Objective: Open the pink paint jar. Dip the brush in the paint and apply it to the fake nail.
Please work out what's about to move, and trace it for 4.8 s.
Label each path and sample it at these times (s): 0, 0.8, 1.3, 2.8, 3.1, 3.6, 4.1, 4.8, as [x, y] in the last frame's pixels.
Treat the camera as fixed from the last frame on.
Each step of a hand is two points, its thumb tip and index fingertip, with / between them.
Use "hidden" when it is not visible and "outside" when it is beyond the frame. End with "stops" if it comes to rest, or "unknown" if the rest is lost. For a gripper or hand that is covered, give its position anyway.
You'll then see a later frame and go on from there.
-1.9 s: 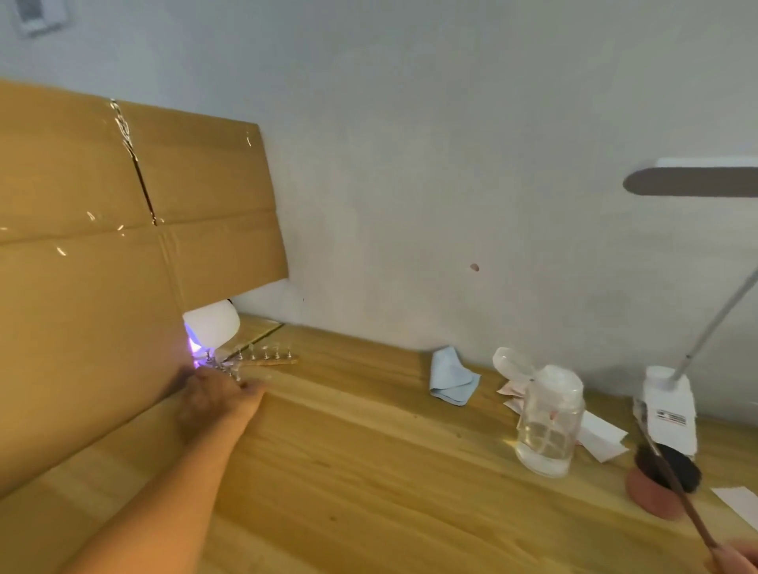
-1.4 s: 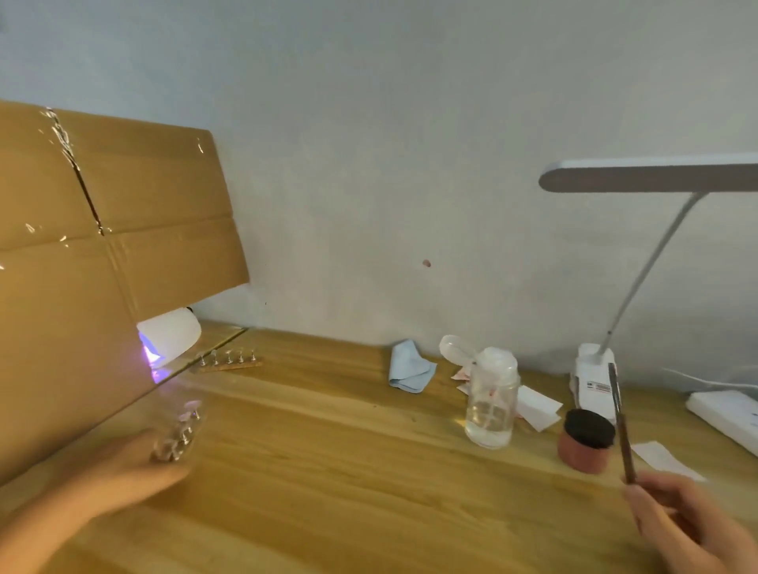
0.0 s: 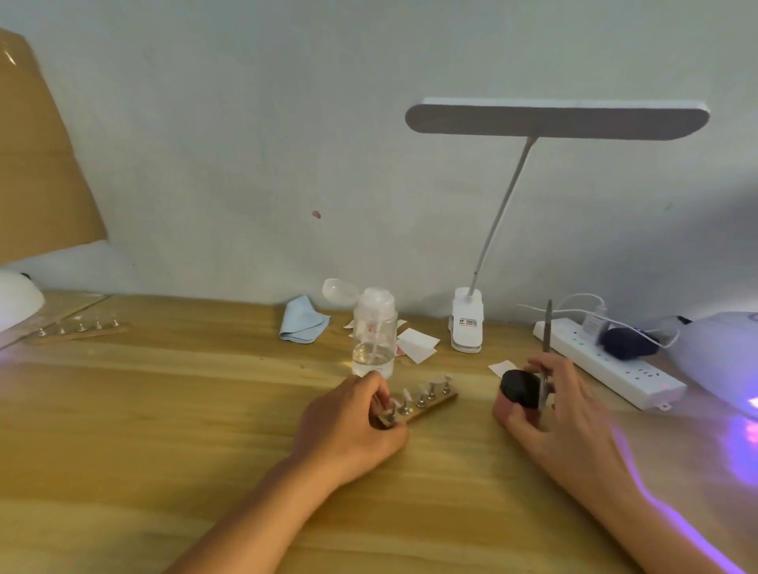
thin nail brush: [546, 353] [548, 363] [567, 365] [522, 357] [565, 349] [572, 352] [564, 362] [533, 362]
pink paint jar: [512, 408] [526, 414] [516, 422] [470, 418] [459, 400] [462, 401] [468, 402] [495, 411]
black jar lid: [521, 387] [531, 394] [540, 403] [511, 404] [542, 392] [547, 409] [535, 409] [560, 413]
wooden nail stand holder: [419, 406] [477, 443] [448, 410] hidden [455, 413] stops
fake nail on metal peg: [390, 409] [449, 401] [412, 392] hidden hidden hidden hidden hidden
left hand: [407, 426]/[389, 407] [456, 430]/[457, 367] [431, 409]/[406, 360] [479, 445]/[476, 387] [469, 431]/[459, 376] [478, 435]/[455, 376] [488, 435]/[463, 377] [504, 446]/[480, 378]
right hand: [500, 412]/[524, 368] [521, 404]/[527, 365] [511, 396]/[543, 366] [509, 407]/[506, 370] [526, 401]/[545, 361] [530, 412]/[550, 379] [545, 413]/[544, 374] [472, 442]/[504, 379]

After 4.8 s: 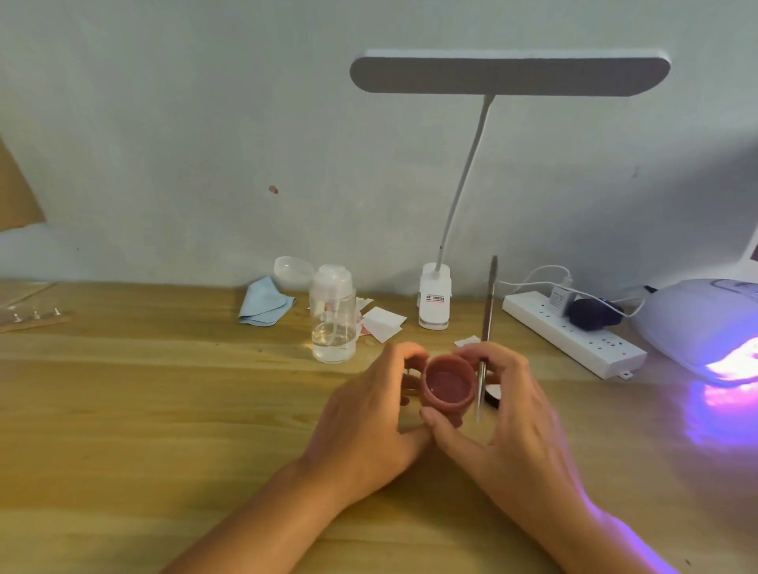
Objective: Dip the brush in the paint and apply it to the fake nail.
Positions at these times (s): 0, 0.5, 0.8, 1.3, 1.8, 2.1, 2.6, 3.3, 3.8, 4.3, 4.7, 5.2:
thin nail brush: [486, 335] [516, 338] [507, 336] [537, 310] [530, 351] [524, 351] [542, 344] [580, 355] [573, 364] [573, 383] [537, 415] [535, 434]
pink paint jar: [449, 387] [491, 395] [486, 388] [479, 395] stops
fake nail on metal peg: hidden [370, 369] [371, 364] [369, 370] [387, 372] [420, 402] [416, 409] [413, 415] [422, 418] stops
left hand: [456, 422]/[433, 353] [364, 383]/[349, 358] [379, 376]/[373, 366] [376, 375]/[366, 374] [393, 380]/[386, 374] [428, 416]/[425, 409] [424, 425]/[422, 417] [417, 424]/[418, 424] [425, 429]/[423, 421] [425, 423]/[423, 422] [423, 427]/[423, 417] [423, 430]/[418, 428]
right hand: [422, 419]/[457, 354] [464, 397]/[496, 356] [459, 389]/[482, 340] [538, 300]/[528, 301] [530, 339]/[533, 352] [518, 342]/[527, 356] [549, 330]/[542, 344] [566, 341]/[583, 347] [545, 352]/[561, 354] [553, 363]/[567, 375] [472, 386]/[483, 401] [453, 409]/[469, 426]

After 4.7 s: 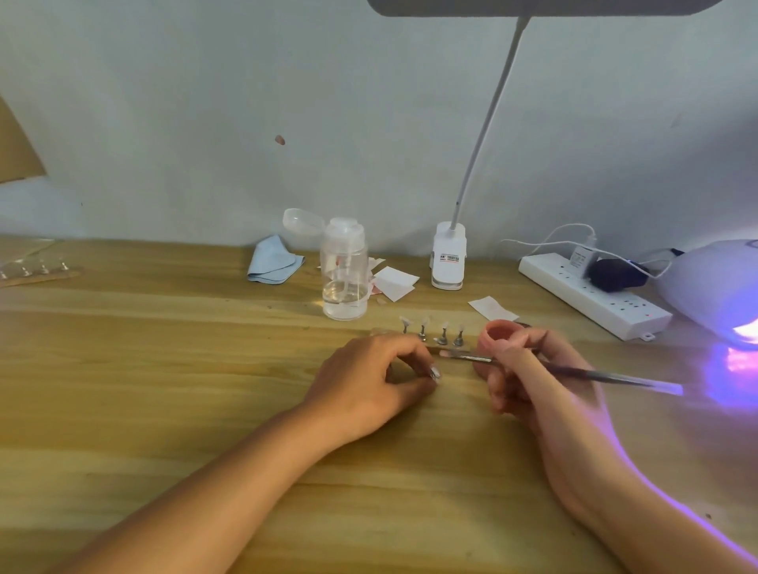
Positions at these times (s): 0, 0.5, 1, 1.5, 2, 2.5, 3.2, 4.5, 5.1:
thin nail brush: [561, 370] [557, 390] [560, 393] [617, 348] [575, 332] [557, 394] [548, 405] [574, 328] [562, 377]
right hand: [492, 341]/[504, 356] [471, 364]/[487, 381] [472, 374]/[490, 385] [559, 319]/[549, 311] [525, 330]/[536, 339] [500, 362]/[495, 359] [469, 375]/[481, 384] [523, 330]/[536, 336] [492, 357]/[492, 367]

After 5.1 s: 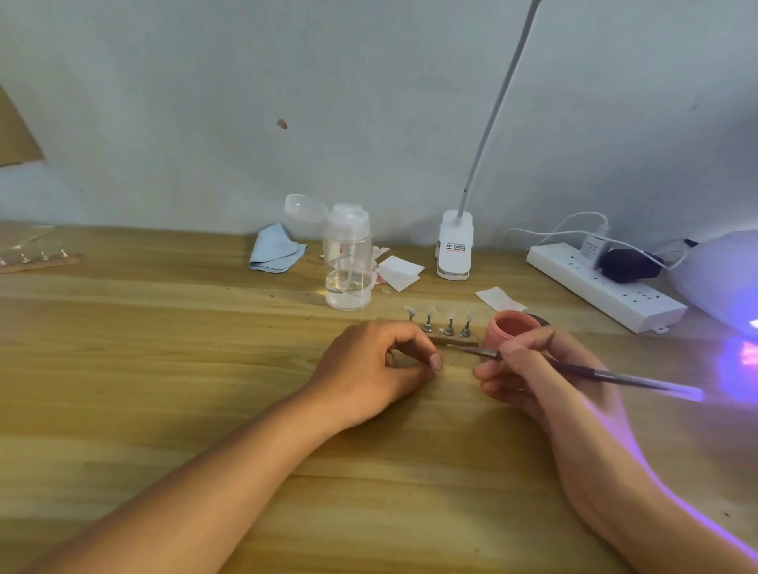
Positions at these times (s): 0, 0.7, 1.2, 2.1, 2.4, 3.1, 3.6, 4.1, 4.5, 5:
thin nail brush: [574, 369] [561, 373] [562, 376] [587, 323] [616, 333] [558, 367] [565, 369] [568, 371] stops
right hand: [501, 348]/[501, 358] [490, 360]/[498, 371] [487, 357]/[497, 371] [536, 321]/[543, 333] [556, 311]/[549, 316] [488, 354]/[498, 369] [492, 360]/[501, 372] [498, 352]/[499, 362] [502, 351]/[508, 367] [507, 342]/[510, 367]

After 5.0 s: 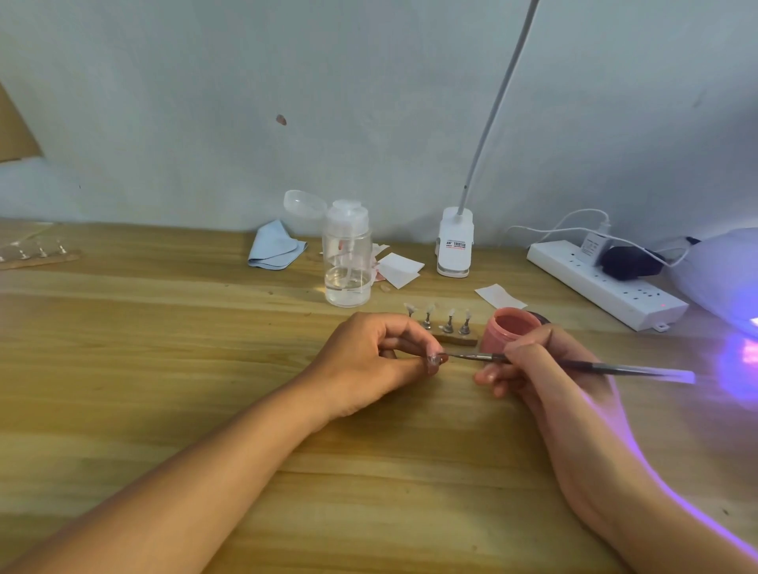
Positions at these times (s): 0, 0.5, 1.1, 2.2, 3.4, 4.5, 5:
thin nail brush: [571, 366] [581, 375] [569, 373] [589, 373] [570, 350] [568, 352] [564, 353]
fake nail on metal peg: [435, 359] [439, 343] [439, 347] [443, 350] [438, 361] stops
left hand: [439, 367]/[441, 361] [435, 353]/[447, 346] [434, 356]/[447, 342] [438, 357]/[448, 351] [439, 375]/[440, 367] stops
right hand: [506, 339]/[510, 364] [503, 352]/[497, 350] [499, 353]/[501, 360] [516, 342]/[518, 352] [505, 344]/[509, 356] [504, 350]/[508, 359] [503, 354]/[507, 361]

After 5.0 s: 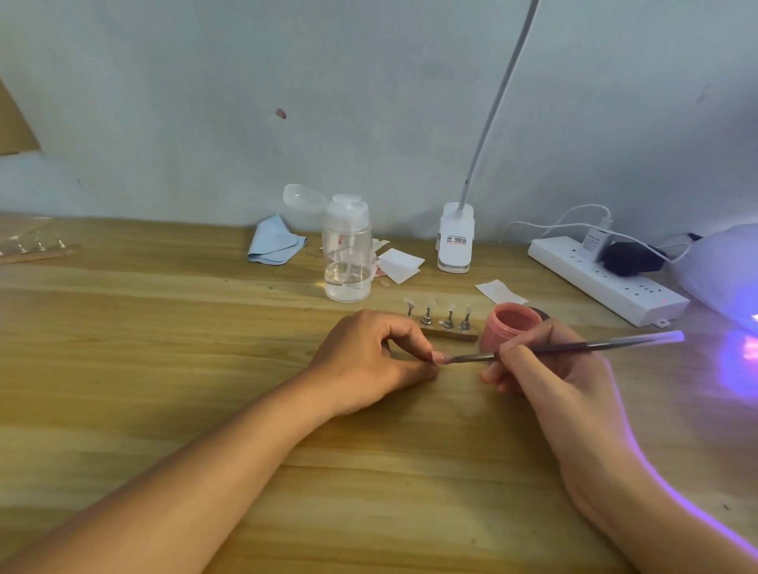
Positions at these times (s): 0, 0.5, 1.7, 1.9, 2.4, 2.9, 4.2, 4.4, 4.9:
thin nail brush: [564, 348] [638, 311] [560, 361] [567, 361] [618, 349] [585, 319] [565, 357] [593, 354] [593, 323]
right hand: [502, 349]/[507, 356] [590, 311]/[577, 309] [486, 357]/[491, 361] [492, 354]/[499, 358] [536, 329]/[547, 332] [529, 320]/[537, 325] [486, 358]/[493, 360] [508, 335]/[515, 343] [547, 316]/[556, 325]

